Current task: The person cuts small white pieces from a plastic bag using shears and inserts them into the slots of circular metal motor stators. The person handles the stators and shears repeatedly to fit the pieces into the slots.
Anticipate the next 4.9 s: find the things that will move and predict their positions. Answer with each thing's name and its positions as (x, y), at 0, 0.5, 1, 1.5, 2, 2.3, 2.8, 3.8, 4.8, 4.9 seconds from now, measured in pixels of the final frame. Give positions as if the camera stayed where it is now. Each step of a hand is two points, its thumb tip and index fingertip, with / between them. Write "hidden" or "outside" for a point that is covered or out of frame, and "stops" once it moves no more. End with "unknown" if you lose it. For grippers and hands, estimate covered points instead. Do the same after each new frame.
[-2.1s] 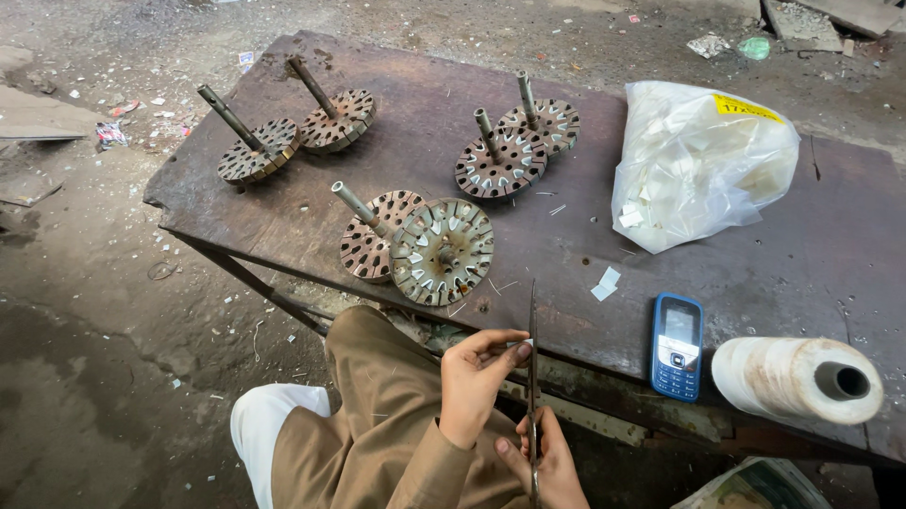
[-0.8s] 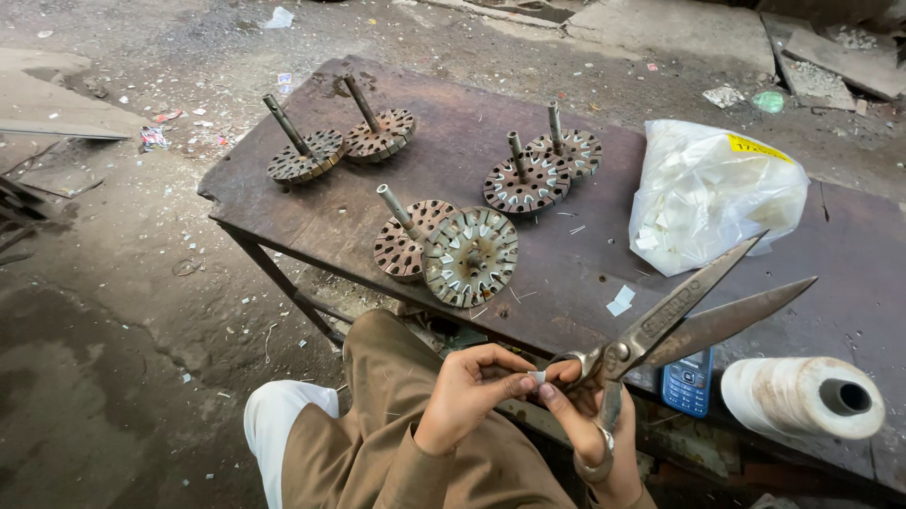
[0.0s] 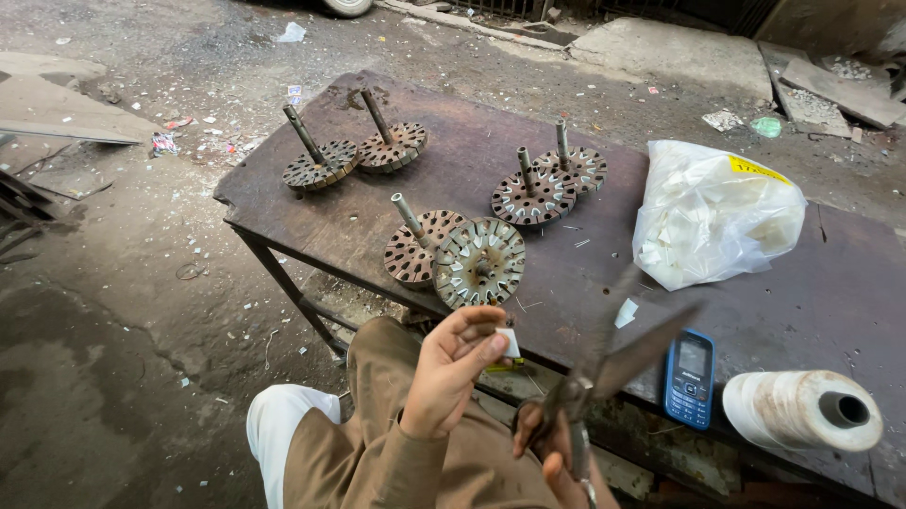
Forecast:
large metal shears: (583, 385) (503, 415) (506, 422) (491, 416) (502, 417) (493, 423) (498, 415) (564, 283) (563, 262) (563, 262)
small white insulation piece: (508, 342) (484, 349) (493, 346) (467, 336) (468, 331) (470, 328) (478, 343) (496, 347) (507, 347) (504, 350)
left hand: (499, 344)/(501, 324) (476, 345)/(465, 327) (486, 343)/(477, 322) (460, 335)/(461, 307) (467, 340)/(466, 317) (463, 333)/(459, 313) (472, 343)/(469, 323) (482, 344)/(489, 330) (500, 351)/(497, 353) (500, 351)/(490, 352)
right hand: (547, 445)/(527, 421) (497, 476)/(501, 436) (494, 483)/(496, 458) (503, 476)/(498, 460) (494, 468)/(494, 463) (491, 467)/(494, 468) (502, 468)/(508, 478) (545, 305)/(565, 287) (512, 349)/(511, 338) (507, 349)/(508, 340)

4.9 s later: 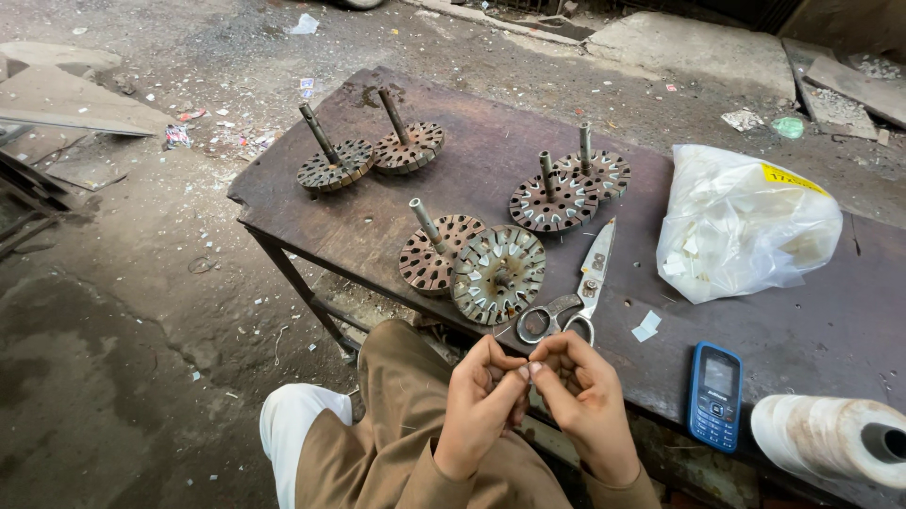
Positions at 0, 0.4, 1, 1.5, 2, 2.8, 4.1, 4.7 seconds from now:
large metal shears: (587, 287) (587, 287) (587, 287) (587, 287) (587, 287) (609, 317) (577, 426) (575, 427)
small white insulation piece: (529, 368) (525, 354) (521, 251) hidden hidden hidden hidden hidden
small white insulation piece: (651, 321) (651, 321) (651, 321) (651, 321) (651, 321) hidden (572, 368) (570, 370)
left hand: (526, 369)/(515, 370) (521, 336)/(517, 332) (502, 241)/(497, 232) (520, 250)/(498, 217) (519, 245)/(503, 225) (657, 312)/(662, 305) (581, 373)/(582, 362) (576, 372)/(574, 361)
right hand: (532, 366)/(533, 357) (529, 362)/(533, 341) (532, 251)/(540, 248) (536, 248)/(549, 231) (537, 261)/(559, 248) (576, 392)/(600, 364) (539, 458)/(559, 468) (546, 456)/(561, 476)

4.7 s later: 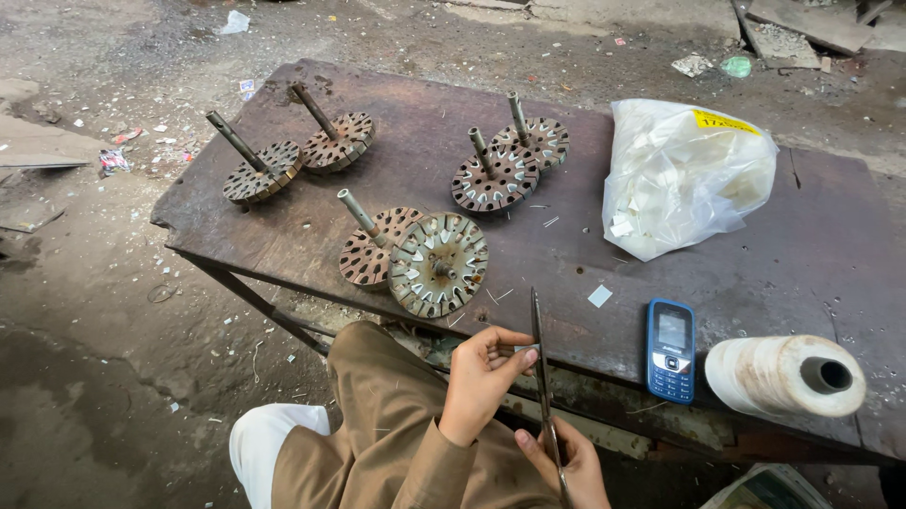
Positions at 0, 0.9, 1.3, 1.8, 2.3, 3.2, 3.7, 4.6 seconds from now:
large metal shears: (545, 403) (606, 373) (603, 360) (572, 376) (459, 418) (466, 419) (475, 414) (461, 419)
small white insulation piece: (528, 349) (530, 375) (533, 398) (477, 358) (422, 342) (423, 345) (431, 350) (404, 344)
left hand: (532, 352)/(530, 340) (525, 380)/(528, 362) (525, 401)/(522, 391) (469, 367)/(464, 350) (409, 350)/(401, 323) (407, 350)/(398, 332) (414, 358)/(407, 334) (392, 351)/(374, 327)
right hand: (523, 435)/(541, 452) (547, 411)/(552, 398) (547, 411)/(552, 389) (521, 436)/(520, 409) (482, 487)/(472, 477) (479, 495)/(479, 483) (477, 490)/(475, 473) (485, 475)/(484, 445)

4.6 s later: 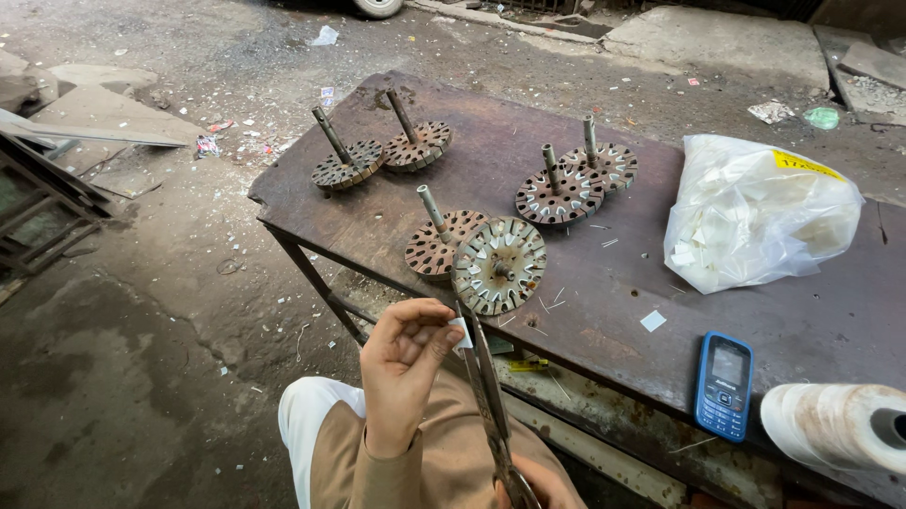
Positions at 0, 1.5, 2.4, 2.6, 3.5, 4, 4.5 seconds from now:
large metal shears: (494, 421) (595, 269) stops
small white insulation piece: (460, 332) (507, 334) (516, 347) (503, 351) (509, 241) (517, 238) hidden
left hand: (454, 333)/(440, 308) (501, 341)/(498, 318) (514, 352)/(505, 356) (501, 350)/(486, 348) (491, 220)/(493, 211) (511, 238)/(490, 213) (507, 236)/(489, 213)
right hand: (511, 481)/(513, 452) (553, 308)/(568, 310) (522, 349)/(522, 341) (507, 355)/(507, 345) (520, 237)/(524, 237) (525, 241)/(532, 220) (518, 239)/(527, 223)

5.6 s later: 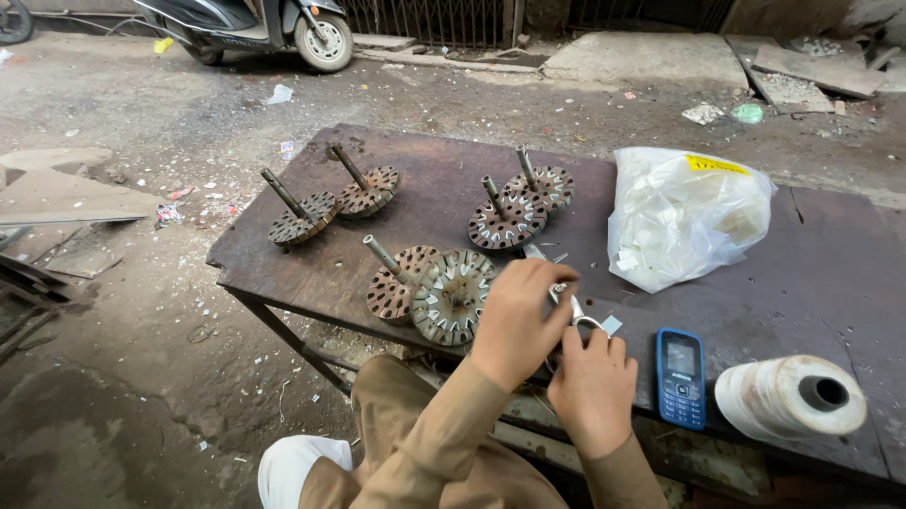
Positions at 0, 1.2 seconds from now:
large metal shears: (561, 297) (545, 361)
left hand: (565, 295)/(563, 282) (620, 391)/(628, 377)
right hand: (565, 366)/(570, 344) (526, 474)/(529, 466)

